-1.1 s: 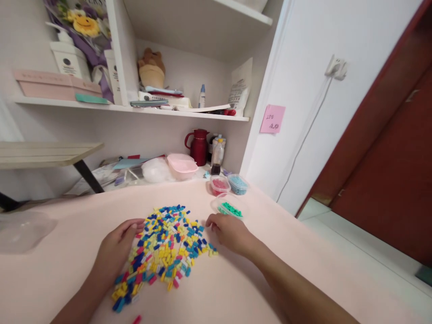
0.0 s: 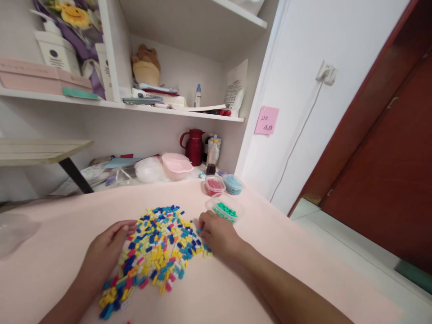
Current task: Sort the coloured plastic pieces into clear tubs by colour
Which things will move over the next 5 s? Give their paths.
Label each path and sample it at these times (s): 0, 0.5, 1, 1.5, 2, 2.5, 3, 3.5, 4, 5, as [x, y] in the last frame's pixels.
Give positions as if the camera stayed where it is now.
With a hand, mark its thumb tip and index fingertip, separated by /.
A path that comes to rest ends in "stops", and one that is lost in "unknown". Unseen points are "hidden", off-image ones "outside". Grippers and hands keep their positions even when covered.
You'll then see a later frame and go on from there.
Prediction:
small teal plastic piece: [199, 231] [199, 230] [197, 222] [200, 213] [210, 203] [196, 221] [210, 203] [219, 195] [197, 221] hidden
right hand: [205, 235]/[202, 231] [206, 232]/[198, 231] [202, 226]/[200, 226] [206, 214]/[201, 217] [215, 205]/[210, 207] [200, 222]/[197, 226] [214, 205]/[212, 206] [225, 199]/[222, 197] [205, 221]/[199, 223] [208, 237]/[197, 235]

